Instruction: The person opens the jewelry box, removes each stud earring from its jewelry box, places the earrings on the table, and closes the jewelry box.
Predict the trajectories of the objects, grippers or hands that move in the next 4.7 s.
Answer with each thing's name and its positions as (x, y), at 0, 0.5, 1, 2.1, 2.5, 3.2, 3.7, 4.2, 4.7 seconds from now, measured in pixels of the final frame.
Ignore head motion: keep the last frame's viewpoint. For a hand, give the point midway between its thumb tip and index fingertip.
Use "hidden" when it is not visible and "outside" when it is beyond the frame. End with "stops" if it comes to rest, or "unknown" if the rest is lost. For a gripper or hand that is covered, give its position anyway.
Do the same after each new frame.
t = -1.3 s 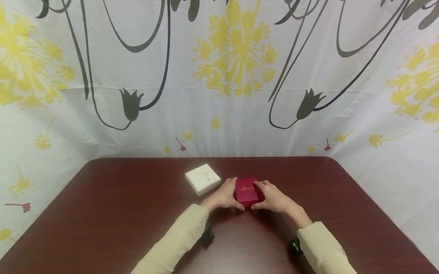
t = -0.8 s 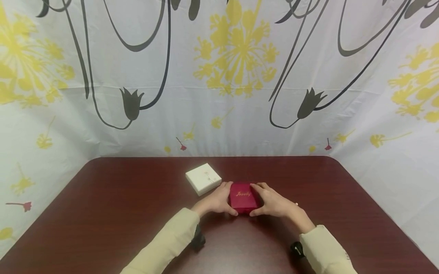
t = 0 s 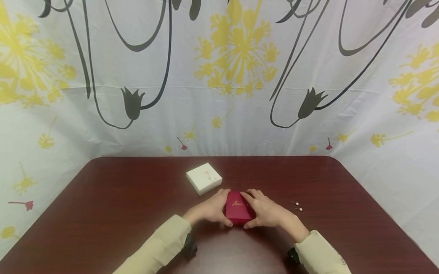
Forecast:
red jewelry box lid with gold lettering: (239, 205) (235, 210) (231, 213) (227, 217) stops
red jewelry box base with black lining: (239, 221) (234, 227) (230, 232) (226, 234) (223, 233) stops
left hand: (236, 207) (232, 213) (226, 217) (224, 218) stops
right hand: (247, 210) (242, 215) (238, 218) (229, 221) (227, 220) stops

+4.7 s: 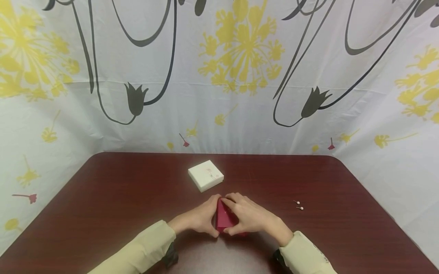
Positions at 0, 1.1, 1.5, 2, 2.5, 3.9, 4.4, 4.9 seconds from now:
red jewelry box base with black lining: (222, 231) (227, 231) (231, 231) (231, 232) (228, 231) (222, 231) (222, 231) (229, 231)
right hand: (227, 215) (234, 216) (241, 216) (241, 215) (233, 217) (228, 214) (228, 214) (235, 215)

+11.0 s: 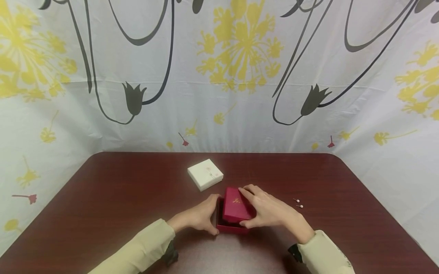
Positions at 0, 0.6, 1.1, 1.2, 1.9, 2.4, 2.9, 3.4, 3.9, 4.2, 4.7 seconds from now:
red jewelry box lid with gold lettering: (238, 203) (249, 191) (255, 182) (256, 181) (258, 180) stops
red jewelry box base with black lining: (231, 226) (233, 216) stops
right hand: (244, 206) (255, 193) (262, 185) (263, 185) (265, 182) (266, 183) (265, 182) (265, 181) (263, 179) (261, 179) (251, 187)

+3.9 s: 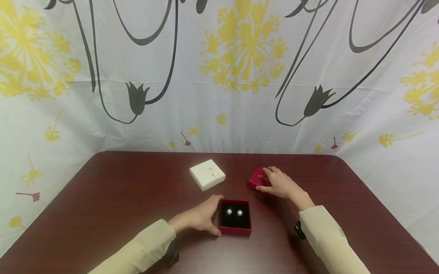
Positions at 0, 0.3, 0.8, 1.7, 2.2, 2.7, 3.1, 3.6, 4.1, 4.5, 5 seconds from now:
pearl stud earring: (240, 213) (240, 213) (240, 213) (240, 213) (240, 213) (240, 213) (240, 214) (240, 213) (241, 211) (245, 207) (256, 202)
right hand: (265, 179) (263, 180) (253, 188) (242, 209) (243, 218) (243, 217) (243, 215) (243, 213) (245, 212) (249, 207) (259, 204)

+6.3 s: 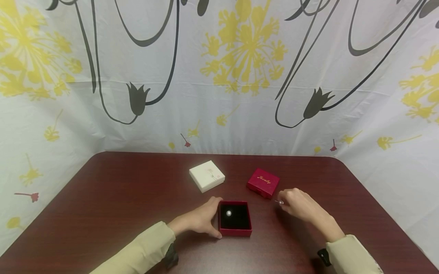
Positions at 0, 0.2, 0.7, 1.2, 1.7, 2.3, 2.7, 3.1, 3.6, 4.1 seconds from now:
right hand: (285, 205) (287, 206) (290, 208) (290, 208) (290, 209) (290, 208) (287, 207) (280, 203) (270, 200) (260, 200)

